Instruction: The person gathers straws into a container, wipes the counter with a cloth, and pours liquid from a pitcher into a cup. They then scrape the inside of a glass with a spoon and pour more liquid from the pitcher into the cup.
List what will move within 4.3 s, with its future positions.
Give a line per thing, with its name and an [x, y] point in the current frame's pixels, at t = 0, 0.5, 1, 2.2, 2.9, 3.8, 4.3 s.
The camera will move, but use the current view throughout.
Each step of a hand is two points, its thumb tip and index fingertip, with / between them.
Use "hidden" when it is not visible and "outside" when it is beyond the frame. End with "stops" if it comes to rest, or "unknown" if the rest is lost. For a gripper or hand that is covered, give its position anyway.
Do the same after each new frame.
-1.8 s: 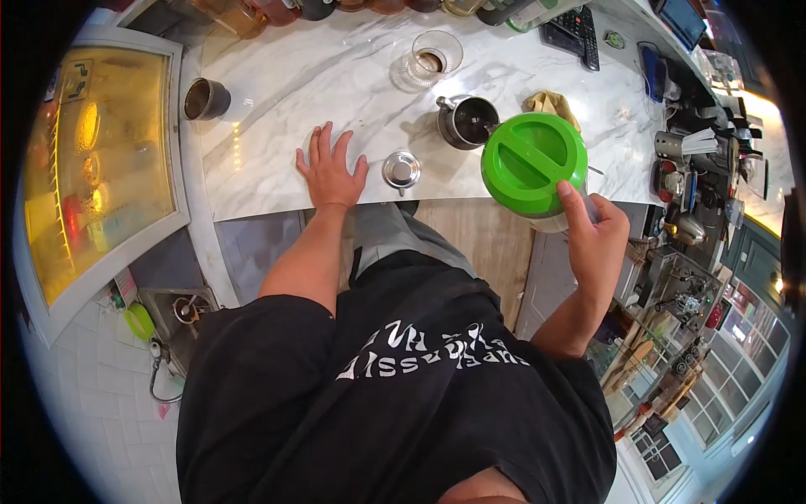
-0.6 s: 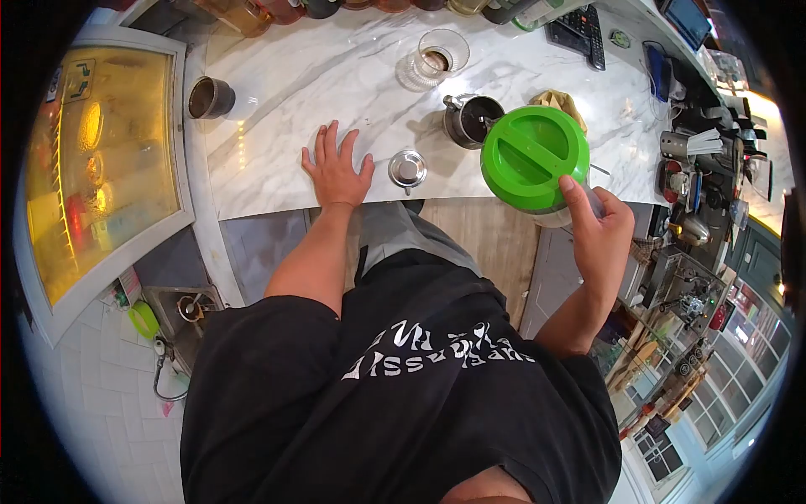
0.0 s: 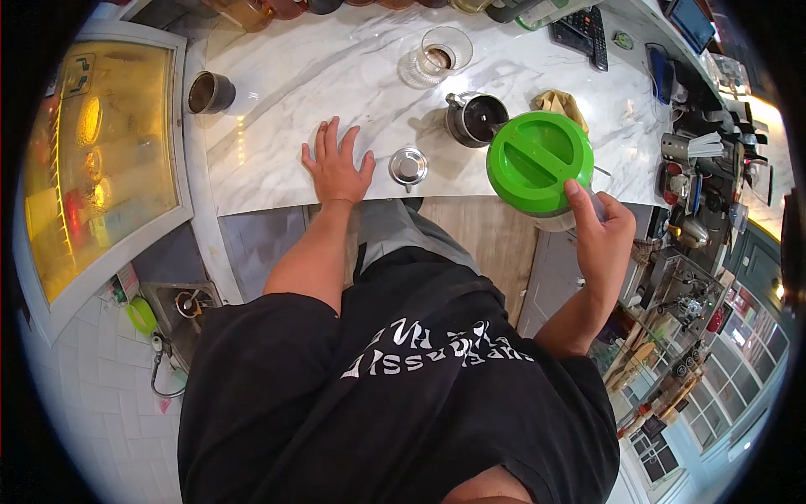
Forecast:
clear pitcher with green lid: [540, 169] [539, 169] [538, 169] [547, 171] [523, 208] [367, 132] [339, 46]
right hand: [569, 183]/[578, 210] [567, 185]/[576, 209] [567, 183]/[574, 208] [585, 191]/[577, 212] [567, 251]/[543, 260] [412, 156]/[409, 179] [365, 54]/[365, 86]

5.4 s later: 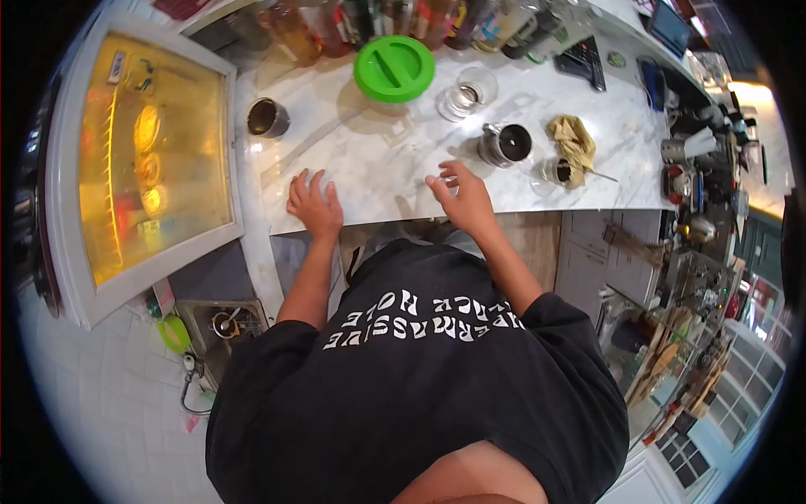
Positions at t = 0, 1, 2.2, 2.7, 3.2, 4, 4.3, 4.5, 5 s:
glass with dark coffee grounds: [554, 171] [554, 171] [555, 171] [580, 178] [587, 192] [507, 183] [509, 177] [507, 174] [485, 158]
metal spoon: [589, 173] [589, 173] [591, 183] [623, 188] [638, 194] [578, 191] [569, 183] [562, 180] [573, 173]
left hand: [333, 185]/[320, 172] [551, 198]/[542, 164] [557, 189]/[550, 155] [580, 192]/[575, 161] [582, 214]/[583, 173] [511, 189]/[494, 157] [513, 184]/[496, 149] [514, 185]/[492, 147] [491, 176]/[469, 135]
right hand: [433, 177]/[448, 162] [591, 181]/[591, 164] [591, 195]/[593, 186] [625, 199]/[629, 193] [653, 199]/[647, 193] [593, 194]/[591, 187] [583, 188]/[583, 176] [582, 181]/[582, 164] [607, 175]/[602, 160]

